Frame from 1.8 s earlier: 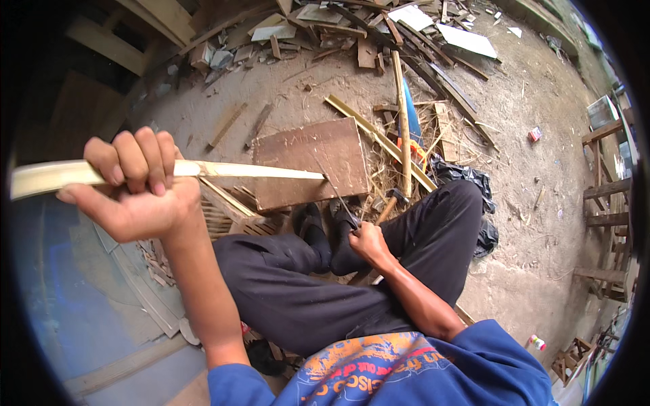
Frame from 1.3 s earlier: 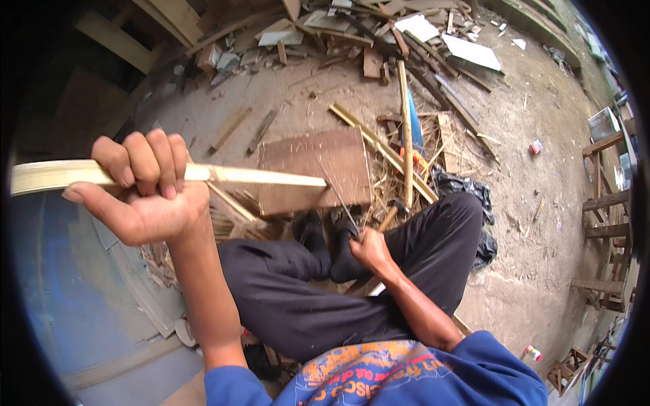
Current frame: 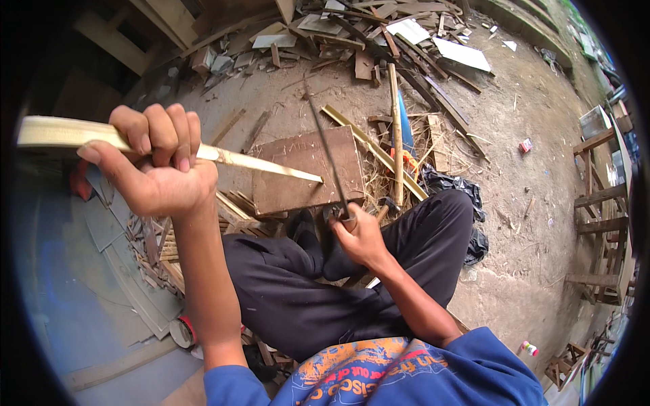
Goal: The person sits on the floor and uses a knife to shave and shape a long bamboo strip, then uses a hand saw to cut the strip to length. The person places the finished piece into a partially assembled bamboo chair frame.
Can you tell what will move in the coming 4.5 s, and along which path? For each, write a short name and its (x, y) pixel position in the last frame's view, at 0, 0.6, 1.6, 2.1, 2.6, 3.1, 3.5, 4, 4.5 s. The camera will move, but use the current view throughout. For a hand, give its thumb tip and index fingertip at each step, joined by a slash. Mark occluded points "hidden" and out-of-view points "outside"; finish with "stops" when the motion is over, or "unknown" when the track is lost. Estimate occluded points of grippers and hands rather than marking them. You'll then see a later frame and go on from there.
long bamboo strip: (221, 156) (221, 158) (218, 156) (211, 161) (185, 165) (186, 157) (187, 162) (187, 168) (196, 175)
large knife with wooden handle: (329, 157) (325, 159) (319, 177) (333, 199) (338, 206) (246, 178) (277, 179) (251, 186) (252, 164)
left hand: (78, 154)/(142, 148) (75, 157)/(138, 151) (75, 153)/(133, 157) (67, 168)/(124, 160) (77, 158)/(107, 152) (86, 141)/(110, 122) (85, 152)/(114, 138) (72, 169)/(118, 168) (69, 187)/(122, 183)
right hand: (333, 218)/(343, 222) (327, 221)/(338, 224) (327, 231)/(338, 235) (338, 236)/(346, 238) (338, 228)/(351, 239) (260, 208)/(277, 217) (300, 222)/(312, 228) (276, 217)/(290, 228) (279, 218)/(294, 224)

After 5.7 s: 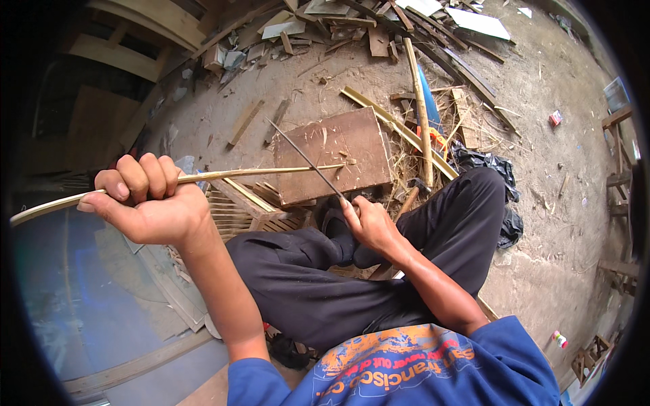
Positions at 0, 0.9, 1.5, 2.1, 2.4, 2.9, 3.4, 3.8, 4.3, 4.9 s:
long bamboo strip: (201, 177) (200, 170) (217, 179) (194, 181) (193, 167) (189, 172) (193, 170) (197, 150) (189, 151) (194, 159)
large knife with wooden handle: (316, 171) (346, 184) (197, 173) (222, 165) (247, 162) (208, 159) (270, 148) (347, 166) (209, 145) (201, 148)
left hand: (78, 203)/(126, 198) (80, 196)/(121, 173) (85, 231)/(138, 207) (90, 216)/(142, 191) (86, 193)/(136, 177) (85, 208)/(133, 185) (81, 204)/(133, 182) (92, 168)/(122, 132) (99, 166)/(121, 149) (102, 173)/(128, 157)
right hand: (337, 206)/(352, 216) (354, 208)/(364, 228) (250, 227)/(279, 227) (273, 214)/(303, 216) (293, 213)/(317, 226) (245, 199)/(277, 209) (301, 185)/(320, 199) (359, 192)/(367, 212) (251, 196)/(276, 210) (244, 197)/(275, 205)

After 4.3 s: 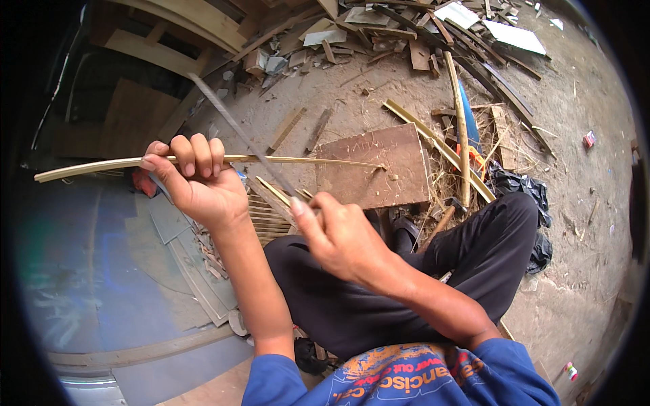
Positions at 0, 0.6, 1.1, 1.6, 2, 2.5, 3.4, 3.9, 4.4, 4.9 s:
long bamboo strip: (238, 158) (244, 168) (255, 170) (245, 161) (267, 169) (248, 163) (240, 155) (239, 154) (253, 150) (246, 145)
large knife with wooden handle: (256, 152) (249, 154) (264, 151) (385, 179) (250, 173) (386, 181) (370, 183) (308, 165) (316, 176) (385, 185)
left hand: (141, 164)/(166, 150) (145, 173)/(174, 160) (148, 184)/(176, 165) (136, 163)/(167, 156) (126, 196)/(180, 189) (128, 171)/(179, 171) (136, 171)/(175, 143) (141, 169)/(177, 152) (141, 161)/(180, 143) (145, 149)/(177, 134)
right hand: (296, 207)/(319, 221) (290, 207)/(319, 218) (307, 209)/(335, 220) (393, 197)/(401, 215) (302, 228)/(327, 232) (396, 202)/(401, 226) (375, 204)/(386, 229) (332, 206)/(351, 217) (343, 211)/(357, 222) (395, 210)/(400, 228)

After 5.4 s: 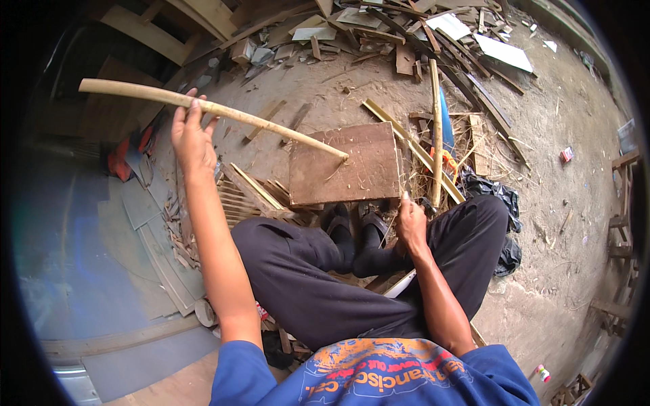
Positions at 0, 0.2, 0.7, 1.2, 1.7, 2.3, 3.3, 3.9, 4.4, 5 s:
long bamboo strip: (223, 111) (223, 111) (188, 163) (213, 187) (238, 153) (245, 166) (229, 143) (231, 138) (241, 164) (238, 127)
large knife with wooden handle: (402, 178) (353, 190) (372, 165) (322, 174) stops
slatted bamboo chair frame: (247, 200) (247, 200) (247, 200) (247, 200) (247, 200) (247, 200) (246, 226) (237, 231) (232, 234) (218, 239)
left hand: (194, 100)/(195, 92) (199, 101)/(197, 94) (152, 170)/(151, 164) (182, 185)/(186, 181) (217, 236)/(216, 236) (200, 244)/(202, 247) (222, 255)/(216, 257) (233, 256)/(234, 276) (214, 262)/(206, 264) (233, 240)/(229, 244)
right hand: (404, 194)/(401, 215) (369, 223)/(377, 241) (375, 200)/(390, 198) (331, 196)/(343, 166) (299, 176)/(306, 166) (262, 148)/(282, 129) (229, 147)/(239, 135) (238, 138)/(249, 127) (252, 158)/(265, 147) (246, 127)/(262, 118)

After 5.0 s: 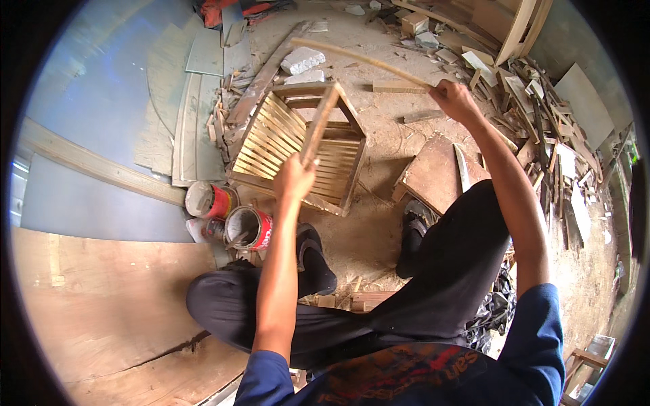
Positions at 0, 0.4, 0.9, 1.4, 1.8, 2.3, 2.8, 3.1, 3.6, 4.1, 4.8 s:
long bamboo strip: (416, 81) (419, 75) (409, 97) (367, 150) (371, 148) (366, 154) (369, 156) stops
slatted bamboo chair frame: (302, 147) (309, 141) (321, 153) stops
left hand: (316, 161)/(304, 161) (265, 157)/(268, 161) (271, 166)/(277, 174) (254, 178)/(259, 176) (265, 180)/(264, 182) (267, 187)/(267, 187) (272, 189)/(271, 191) stops
right hand: (426, 90)/(438, 95) (439, 89)/(454, 101) (439, 105)/(457, 114) (402, 143)/(423, 139) (403, 147)/(400, 132) (401, 148)/(398, 139) (405, 153)/(394, 142) (405, 155)/(395, 146) stops

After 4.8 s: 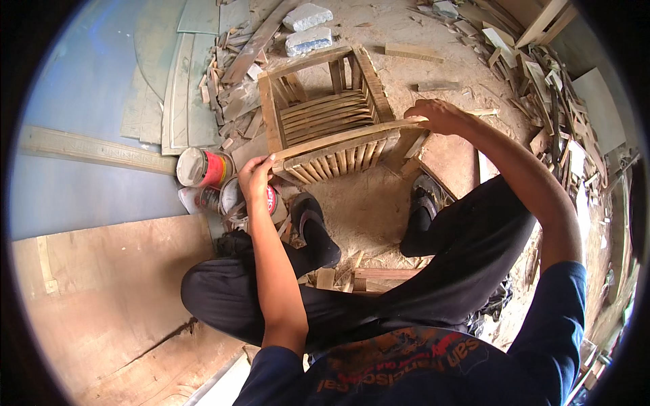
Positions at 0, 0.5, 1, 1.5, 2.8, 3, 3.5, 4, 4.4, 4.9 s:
long bamboo strip: (386, 126) (388, 126) (370, 129) (370, 129) (390, 128) (402, 124) (397, 120) (382, 113) (385, 111) (407, 113)
blue hand saw with orange handle: hidden hidden hidden hidden hidden hidden (525, 220) (525, 220) (525, 220) (536, 233)
left hand: (271, 155)/(270, 158) (271, 153)/(269, 155) (271, 153)/(269, 155) (271, 154)/(272, 154) (378, 144)/(366, 117) (386, 145)/(381, 115) (372, 143)/(368, 114) (362, 133)/(357, 110) (363, 135)/(360, 106) (386, 128)/(383, 106)
right hand: (420, 124)/(406, 115) (418, 125)/(405, 114) (395, 147)/(374, 122) (400, 155)/(373, 122) (411, 135)/(380, 130) (431, 101)/(398, 86) (515, 112)/(507, 111) (496, 244)/(493, 246) (496, 251)/(501, 252) (512, 252)/(508, 257)

